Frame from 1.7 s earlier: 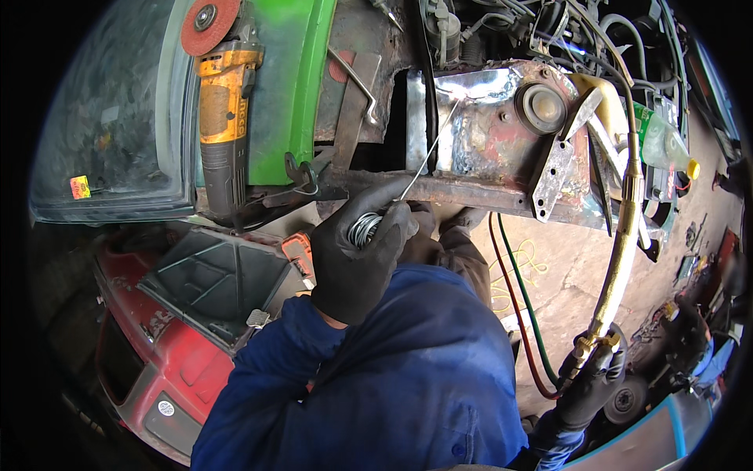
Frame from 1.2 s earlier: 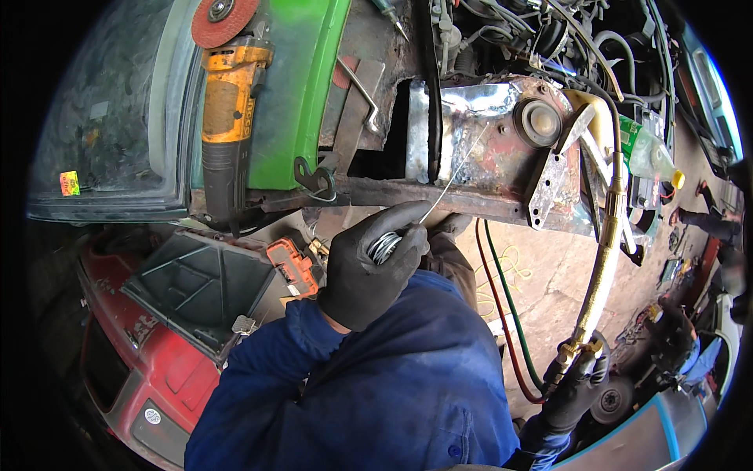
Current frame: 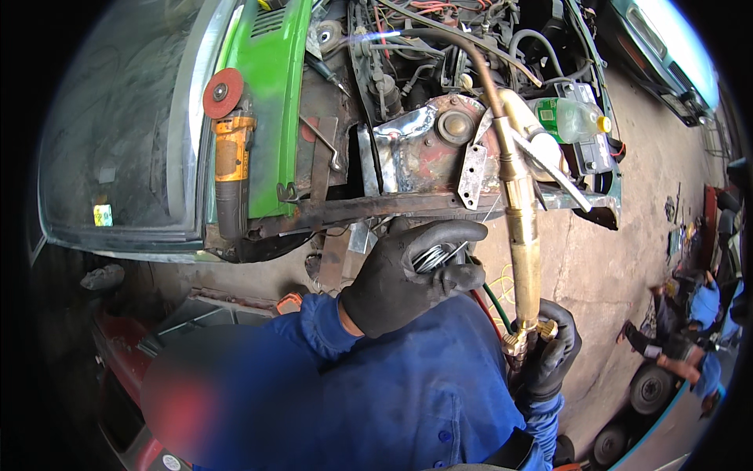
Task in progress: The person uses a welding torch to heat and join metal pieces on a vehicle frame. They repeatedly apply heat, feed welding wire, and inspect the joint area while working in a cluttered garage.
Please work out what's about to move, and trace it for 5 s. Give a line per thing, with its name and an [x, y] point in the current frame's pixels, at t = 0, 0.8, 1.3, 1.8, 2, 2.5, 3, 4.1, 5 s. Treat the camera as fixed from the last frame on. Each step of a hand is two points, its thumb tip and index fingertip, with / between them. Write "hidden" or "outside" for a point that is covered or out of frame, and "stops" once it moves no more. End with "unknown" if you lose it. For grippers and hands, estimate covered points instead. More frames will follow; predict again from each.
brass welding torch: [521, 212] [316, 346] [325, 360] [322, 352] [328, 354] [327, 354] [323, 351] [329, 343] [359, 356]
coil of welding wire: [433, 257] [322, 367] [324, 374] [325, 363] [329, 366] hidden hidden [332, 356] [360, 376]
metal-handled hammer: [535, 157] [522, 141] [531, 135] [521, 270] [485, 261] [445, 242] [444, 241] [469, 262] [524, 149]
left hand: [470, 277]/[479, 236] [330, 351]/[329, 321] [339, 371]/[331, 338] [340, 360]/[335, 330] [343, 363]/[334, 334] [345, 360]/[344, 335] [340, 353]/[341, 334] [351, 347]/[340, 323] [384, 360]/[363, 335]
right hand: [560, 344]/[532, 307] [556, 181]/[554, 153] [552, 171]/[550, 153] [532, 288]/[528, 279] [499, 278]/[497, 270] [439, 209]/[436, 231] [437, 203]/[434, 227] [480, 282]/[480, 277] [544, 184]/[544, 159]

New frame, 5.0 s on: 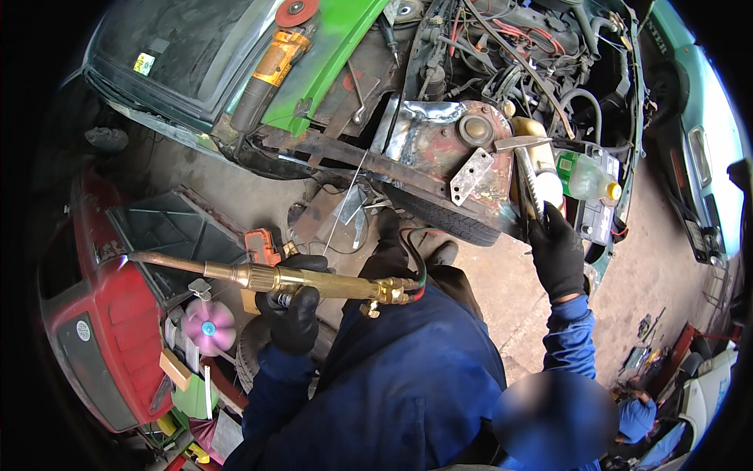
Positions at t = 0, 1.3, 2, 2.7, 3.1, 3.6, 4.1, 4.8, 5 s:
brass welding torch: [288, 280] [477, 219] [486, 218] [447, 215] [443, 210] stops
coil of welding wire: [280, 299] [449, 224] [332, 147] [326, 147] [331, 154] stops
left hand: [308, 294]/[303, 264] [495, 231]/[483, 241] [359, 142]/[368, 132] [355, 146]/[362, 134] [361, 154]/[369, 137] stops
right hand: [534, 221]/[545, 199] [521, 357]/[495, 282] [464, 331]/[455, 315] [442, 304]/[439, 304] [435, 295]/[435, 297] [433, 294]/[437, 296] stops

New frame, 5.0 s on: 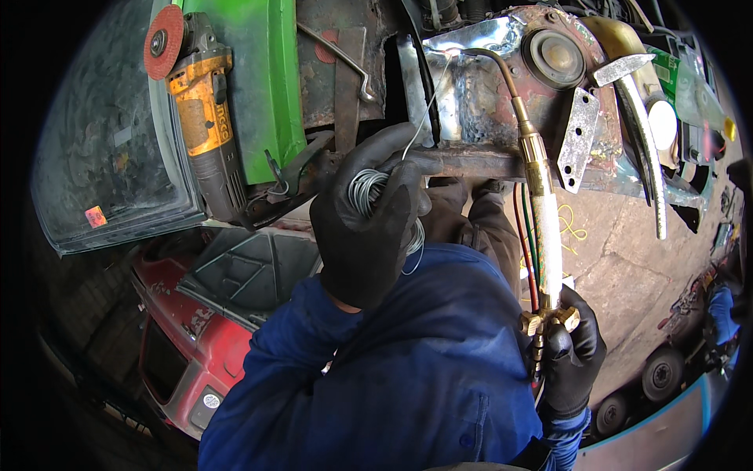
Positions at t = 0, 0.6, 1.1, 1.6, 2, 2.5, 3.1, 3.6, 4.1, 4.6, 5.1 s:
brass welding torch: [539, 179] [538, 179] [538, 179] [537, 178] [537, 177] [536, 177] [534, 177] [534, 175] [574, 175] [539, 178] [535, 177]
coil of welding wire: [367, 192] [367, 191] [367, 191] [369, 190] [367, 191] [369, 189] [369, 188] [369, 187] [382, 203] [394, 199] [396, 197]
left hand: [406, 173]/[403, 135] [408, 174]/[402, 135] [409, 173]/[407, 138] [409, 173]/[407, 137] [399, 168]/[396, 130] [401, 167]/[420, 141] [402, 170]/[405, 137] [405, 168]/[414, 135] [416, 183]/[411, 135] [426, 177]/[422, 128] [428, 173]/[423, 127]
right hand: [560, 331]/[560, 292] [560, 328]/[562, 290] [560, 328]/[562, 291] [559, 327]/[561, 291] [560, 324]/[560, 291] [564, 324]/[558, 289] [560, 323]/[559, 289] [561, 322]/[558, 288] [585, 339]/[574, 297] [564, 326]/[561, 290] [562, 324]/[561, 287]

